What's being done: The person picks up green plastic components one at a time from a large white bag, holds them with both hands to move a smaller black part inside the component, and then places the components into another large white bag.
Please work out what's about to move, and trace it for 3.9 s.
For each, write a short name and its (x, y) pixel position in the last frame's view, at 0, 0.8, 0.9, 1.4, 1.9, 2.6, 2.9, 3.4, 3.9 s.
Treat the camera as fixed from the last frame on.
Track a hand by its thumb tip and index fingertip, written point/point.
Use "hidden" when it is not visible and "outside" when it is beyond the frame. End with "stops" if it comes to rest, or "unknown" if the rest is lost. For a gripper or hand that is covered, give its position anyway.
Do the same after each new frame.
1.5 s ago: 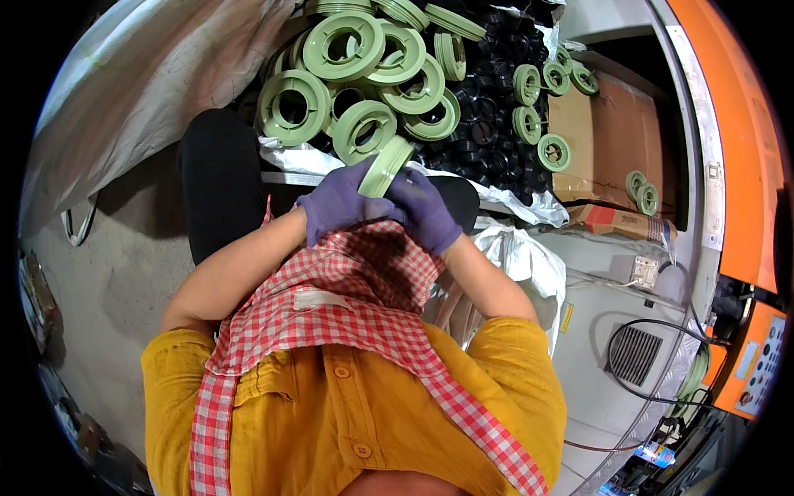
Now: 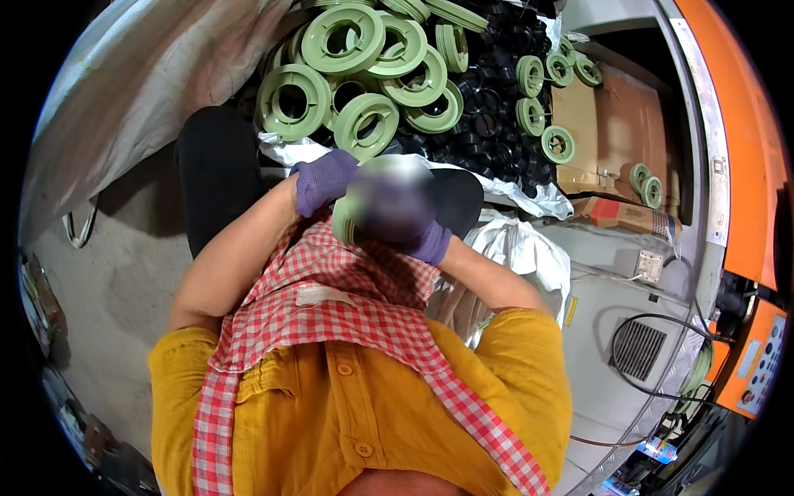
green plastic ring: (349, 217) outside hidden hidden hidden hidden hidden hidden hidden
green plastic ring: (344, 40) (344, 40) (344, 40) (335, 39) (386, 140) (365, 192) (372, 153) (337, 43) hidden
small black plastic insert: hidden hidden hidden (474, 87) (407, 157) (381, 198) (390, 167) (370, 45) hidden
left hand: (359, 199)/(367, 184) (295, 45)/(288, 14) (347, 21)/outside (348, 73)/(357, 28) (401, 175)/(405, 150) (378, 185)/(387, 172) (380, 194)/(377, 138) (344, 93)/(341, 73) (350, 154)/(355, 143)
right hand: (363, 211)/(355, 189) (456, 142)/(453, 138) (469, 121)/(478, 114) (461, 106)/(463, 109) (395, 185)/(410, 179) (373, 211)/(378, 183) (395, 169)/(392, 154) (440, 143)/(458, 123) (453, 148)/(463, 144)

